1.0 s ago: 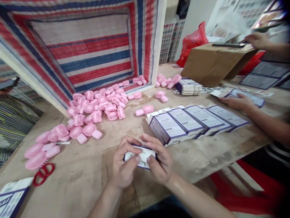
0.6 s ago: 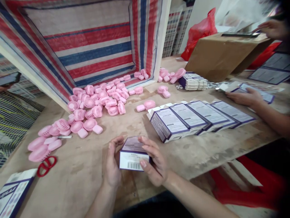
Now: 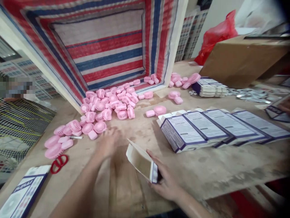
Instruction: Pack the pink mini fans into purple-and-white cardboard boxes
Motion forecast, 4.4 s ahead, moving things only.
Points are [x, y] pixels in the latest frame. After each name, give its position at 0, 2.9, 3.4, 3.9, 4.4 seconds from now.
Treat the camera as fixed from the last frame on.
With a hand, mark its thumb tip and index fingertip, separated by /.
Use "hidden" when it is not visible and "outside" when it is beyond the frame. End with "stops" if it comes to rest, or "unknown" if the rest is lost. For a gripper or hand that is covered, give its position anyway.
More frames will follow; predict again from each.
purple-and-white cardboard box: [143, 162] [173, 136] stops
purple-and-white cardboard box: [25, 193] [143, 171] [175, 187] [165, 182] [156, 171]
right hand: [149, 183]/[147, 160] [156, 170]/[153, 157] [176, 157]/[170, 141] [172, 172]/[167, 154] [163, 166]/[164, 152]

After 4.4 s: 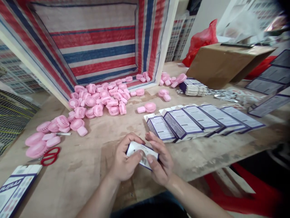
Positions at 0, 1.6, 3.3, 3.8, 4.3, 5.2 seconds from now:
purple-and-white cardboard box: [142, 155] [139, 153] [152, 130] stops
purple-and-white cardboard box: [18, 189] [18, 189] [17, 201] [88, 175] [119, 167] [130, 154]
pink mini fan: [79, 127] [120, 156] hidden hidden hidden hidden
left hand: [144, 151]/[143, 146] [129, 166]/[117, 147] [35, 188]/[6, 182] [127, 178]/[94, 150] [139, 183]/[110, 145] [129, 160]/[136, 151]
right hand: [150, 156]/[151, 142] [133, 176]/[131, 156] unknown

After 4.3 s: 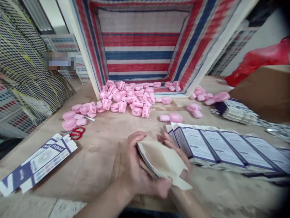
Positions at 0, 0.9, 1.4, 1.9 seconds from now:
purple-and-white cardboard box: [161, 162] [169, 155] [149, 149] [150, 176]
left hand: [172, 186]/[146, 140] [161, 160]/[172, 155] [139, 145]/[144, 146] [139, 182]/[144, 166]

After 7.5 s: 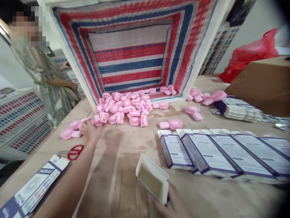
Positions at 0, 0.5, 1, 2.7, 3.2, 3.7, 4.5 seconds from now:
purple-and-white cardboard box: [153, 178] [153, 176] [155, 177] [166, 146] stops
purple-and-white cardboard box: [34, 188] [34, 188] [34, 188] [34, 193] [90, 178] [171, 198] [166, 182]
pink mini fan: [87, 123] [83, 129] [129, 155] hidden hidden hidden hidden
left hand: [105, 127]/[98, 121] [93, 124]/[87, 122] [123, 144]/[129, 131] [64, 172]/[49, 162] [100, 163]/[83, 154] outside/[155, 156] [162, 182]/[167, 183]

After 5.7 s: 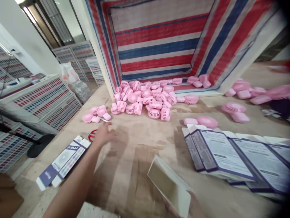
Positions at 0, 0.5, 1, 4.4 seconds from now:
purple-and-white cardboard box: [170, 185] [168, 176] hidden [265, 181]
pink mini fan: [90, 118] [99, 122] [177, 175] hidden
left hand: [114, 134]/[115, 127] [105, 113]/[101, 112] [179, 186]/[173, 163] [181, 187]/[190, 172]
right hand: [164, 200]/[162, 175] [162, 194]/[161, 177] unknown

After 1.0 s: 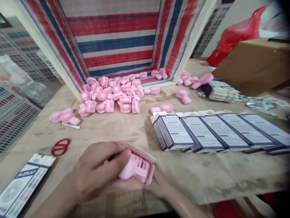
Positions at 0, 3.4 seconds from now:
purple-and-white cardboard box: [25, 183] [131, 203]
left hand: [138, 178]/[131, 158] [138, 179]/[144, 162]

